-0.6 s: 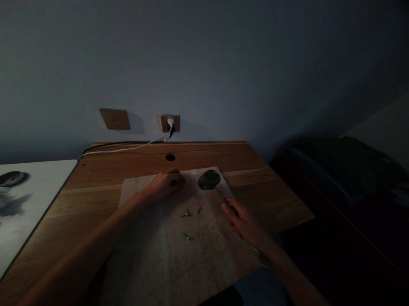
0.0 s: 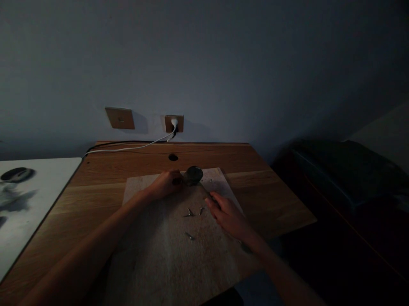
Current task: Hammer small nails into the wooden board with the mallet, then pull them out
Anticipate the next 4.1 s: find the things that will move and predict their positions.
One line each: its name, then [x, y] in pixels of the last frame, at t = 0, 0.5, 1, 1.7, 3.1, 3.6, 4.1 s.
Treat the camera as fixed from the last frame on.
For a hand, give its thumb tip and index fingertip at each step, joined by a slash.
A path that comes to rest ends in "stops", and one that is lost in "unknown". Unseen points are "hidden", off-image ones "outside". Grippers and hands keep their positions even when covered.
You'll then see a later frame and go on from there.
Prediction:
black-headed mallet with pale handle: [208, 195] [215, 198] [235, 202] [229, 205] [199, 195] [208, 200] [227, 205]
left hand: [180, 186]/[183, 184] [181, 196]/[183, 194] [204, 214]/[203, 212] [173, 185]/[176, 184] [171, 187]/[178, 175] [175, 195]/[177, 188] [178, 205]/[184, 206]
right hand: [205, 199]/[203, 201] [211, 201]/[208, 201] [230, 205]/[229, 210] [224, 208]/[222, 213] [196, 199]/[194, 203] [205, 203]/[203, 201] [224, 209]/[221, 210]

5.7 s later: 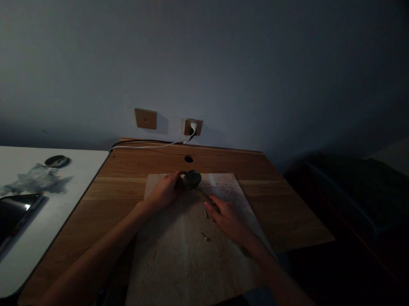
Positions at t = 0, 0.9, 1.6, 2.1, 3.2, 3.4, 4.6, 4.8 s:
black-headed mallet with pale handle: [207, 198] [238, 208] [218, 203] [199, 197] [221, 201] [212, 202] [227, 234] [219, 234]
left hand: [179, 187]/[186, 175] [210, 221]/[208, 223] [174, 186]/[180, 187] [171, 188]/[181, 172] [172, 188]/[178, 188] [165, 188]/[172, 186] [166, 189]/[171, 176] [167, 188]/[172, 175]
right hand: [204, 202]/[201, 203] [234, 211]/[230, 216] [214, 205]/[212, 211] [197, 201]/[195, 203] [217, 203]/[216, 211] [208, 204]/[208, 212] [228, 226]/[216, 227] [221, 239]/[212, 236]

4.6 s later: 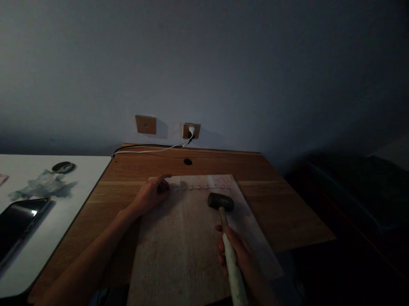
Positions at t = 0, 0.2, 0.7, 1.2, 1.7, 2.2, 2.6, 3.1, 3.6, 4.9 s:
black-headed mallet with pale handle: [226, 234] [219, 235] [196, 232] stops
pale wooden board: [196, 231] [196, 231] [199, 227] [261, 206] [261, 204] [239, 211] [187, 226] stops
left hand: [166, 192]/[171, 179] [167, 190]/[171, 179] [137, 242]/[144, 228] [218, 235]/[224, 228] [249, 252]/[245, 230] [207, 257]/[212, 238] [146, 227]/[153, 213] [161, 185]/[168, 184] [166, 185]/[169, 189] [172, 186]/[173, 188]
right hand: [225, 226]/[215, 228] [219, 239]/[212, 237] [244, 259]/[237, 241] [323, 234]/[324, 229] [317, 223]/[323, 219] [300, 233]/[300, 224] [262, 216]/[257, 212] [213, 184]/[214, 187] [207, 186]/[203, 187] [198, 185]/[199, 187]

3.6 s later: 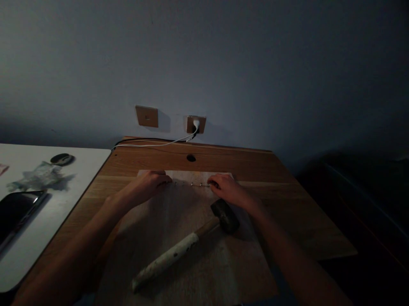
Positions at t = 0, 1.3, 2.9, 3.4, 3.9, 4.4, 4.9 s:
left hand: [165, 183]/[169, 186] [172, 184]/[173, 186] [185, 182]/[181, 186] [188, 169]/[188, 179] [175, 179]/[180, 182] [182, 182]/[178, 193] [197, 208]/[195, 210]
right hand: [210, 185]/[206, 186] [200, 184]/[201, 185] [210, 171]/[217, 178] [189, 166]/[199, 178] [159, 183]/[156, 188] [189, 166]/[175, 163] [233, 183]/[229, 180]

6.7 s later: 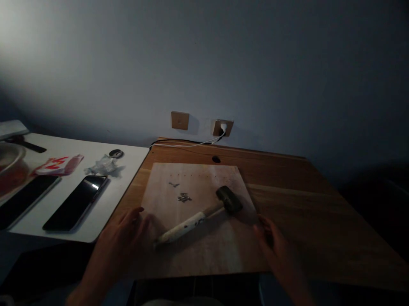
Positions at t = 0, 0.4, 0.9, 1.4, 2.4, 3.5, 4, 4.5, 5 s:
black-headed mallet with pale handle: [203, 215] [203, 215] [242, 239] [287, 257] [283, 248] [283, 252] [288, 253] [302, 243] [288, 223]
pale wooden board: [198, 211] [234, 228] [232, 225] stops
left hand: [146, 220]/[143, 216] [179, 226]/[180, 221] [229, 225]/[235, 200] [246, 218]/[253, 213] [216, 207]/[224, 203] [254, 187]/[261, 186] [256, 189]/[262, 188] [255, 189]/[265, 184] [255, 190]/[264, 181]
right hand: [256, 225]/[256, 218] [311, 253]/[313, 246] [240, 237]/[231, 234] [295, 265]/[293, 238] [288, 253]/[281, 236] [286, 254]/[276, 247] [288, 252]/[284, 262] [301, 239]/[295, 246] [285, 221]/[281, 226]

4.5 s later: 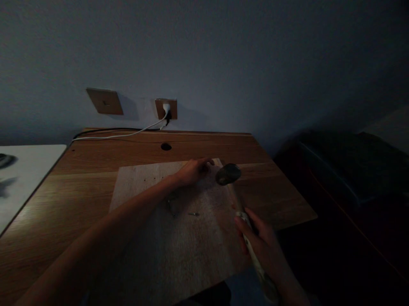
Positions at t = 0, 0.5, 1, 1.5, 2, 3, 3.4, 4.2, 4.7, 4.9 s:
black-headed mallet with pale handle: [241, 214] [231, 199] [231, 198] [231, 199] [229, 201] [232, 205] [231, 206] [231, 206] [230, 206] [230, 202]
small metal nail: [194, 213] [194, 213] [194, 213] [194, 213] [194, 213] [194, 213] [194, 213] [200, 170] stops
left hand: [204, 173]/[213, 167] [205, 175]/[212, 164] [206, 175]/[212, 165] [205, 175]/[212, 165] [203, 174]/[211, 164] [205, 175]/[212, 166] [198, 216]/[202, 206] [197, 174]/[200, 172] stops
right hand: [235, 215]/[234, 221] [224, 201]/[223, 205] [224, 200]/[223, 202] [224, 200]/[223, 204] [223, 203]/[221, 205] [225, 205]/[225, 212] [225, 206]/[224, 210] [225, 205]/[225, 214] stops

